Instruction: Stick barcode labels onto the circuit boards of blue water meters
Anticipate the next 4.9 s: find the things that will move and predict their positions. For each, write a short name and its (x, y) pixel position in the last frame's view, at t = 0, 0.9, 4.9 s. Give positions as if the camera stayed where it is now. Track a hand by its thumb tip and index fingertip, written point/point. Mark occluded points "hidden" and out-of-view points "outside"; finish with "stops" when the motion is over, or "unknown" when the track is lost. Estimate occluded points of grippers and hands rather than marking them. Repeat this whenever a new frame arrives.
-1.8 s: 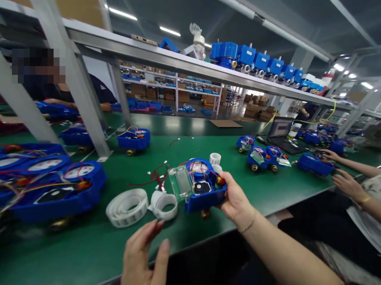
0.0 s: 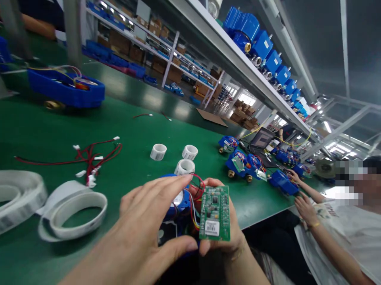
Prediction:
green circuit board with display: (215, 212) (214, 211) (147, 246)
large roll of barcode labels: (15, 199) (15, 199) outside
right hand: (204, 275)/(210, 184) (200, 278)/(205, 188) (144, 284)/(139, 209)

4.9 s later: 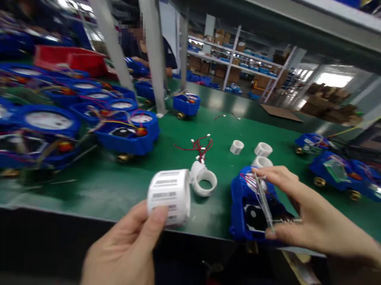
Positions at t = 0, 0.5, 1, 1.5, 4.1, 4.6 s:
green circuit board with display: (263, 203) (232, 217) stops
large roll of barcode labels: (169, 197) (167, 225) (175, 281) outside outside outside
left hand: (158, 214)/(157, 202) (163, 222)/(172, 204) outside/(184, 238) outside/(177, 271) unknown
right hand: (260, 228)/(252, 176) (230, 283)/(225, 246) outside/(213, 250) outside/(220, 261) outside/(215, 276) outside/(213, 275)

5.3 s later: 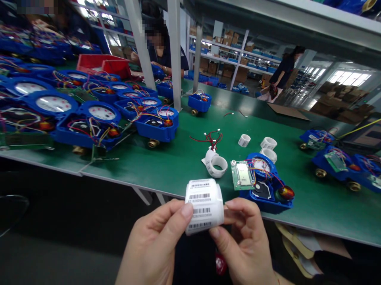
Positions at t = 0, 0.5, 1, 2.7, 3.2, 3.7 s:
large roll of barcode labels: (204, 206) (203, 208) (201, 211) (194, 208) stops
left hand: (195, 207)/(197, 210) (189, 227)/(200, 221) (198, 239)/(192, 208) (197, 224)/(191, 211) unknown
right hand: (211, 230)/(228, 209) (222, 233)/(228, 206) (219, 214)/(212, 211) (219, 213)/(211, 206) (222, 211)/(211, 206) (221, 214)/(208, 206)

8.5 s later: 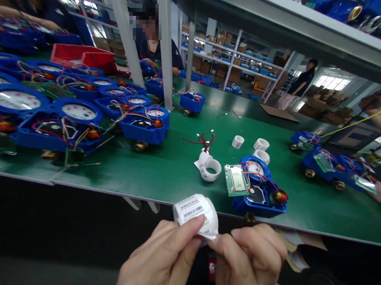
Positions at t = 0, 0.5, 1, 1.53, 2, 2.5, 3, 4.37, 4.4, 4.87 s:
green circuit board with display: (236, 180) (236, 180) (236, 180) (236, 180) (236, 180) (236, 180) (236, 180) (243, 175) (247, 174) (267, 163)
large roll of barcode labels: (196, 217) (186, 208) (197, 215) (195, 212) (197, 216) (196, 214) (187, 162) (187, 137) (188, 136) (204, 131)
single barcode label: hidden (207, 224) (197, 230) (202, 231) (198, 229) (198, 230) (274, 210) (286, 194) (290, 190) (338, 144)
right hand: (223, 229)/(214, 241) (221, 221)/(219, 229) (218, 222)/(216, 227) (216, 235)/(213, 242) (224, 227)/(218, 205) (220, 231)/(212, 228) (275, 245)/(295, 229) (255, 193)/(265, 185) (259, 192)/(275, 183) (301, 164)/(330, 158)

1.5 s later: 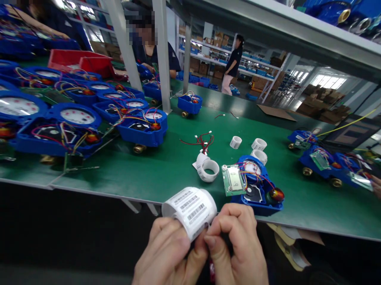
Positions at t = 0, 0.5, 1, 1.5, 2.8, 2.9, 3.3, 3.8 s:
green circuit board with display: (233, 180) (233, 180) (233, 180) (233, 180) (239, 175) (243, 174) (263, 162) (267, 167)
large roll of barcode labels: (190, 211) (190, 214) (190, 213) (184, 164) (185, 139) (185, 138) (200, 133) (200, 133)
single barcode label: (199, 230) (195, 228) (195, 230) (267, 208) (280, 192) (284, 188) (329, 143) (324, 161)
left hand: (196, 236)/(202, 236) (191, 231)/(195, 226) (192, 235)/(199, 241) (165, 159)/(164, 152) (176, 148)/(191, 137) (175, 148)/(191, 138) (259, 166)/(267, 138) (272, 174)/(270, 138)
right hand: (212, 233)/(210, 241) (220, 226)/(214, 205) (216, 230)/(208, 227) (268, 241)/(286, 225) (251, 192)/(260, 184) (255, 191)/(269, 182) (295, 163)/(323, 156) (300, 171)/(315, 174)

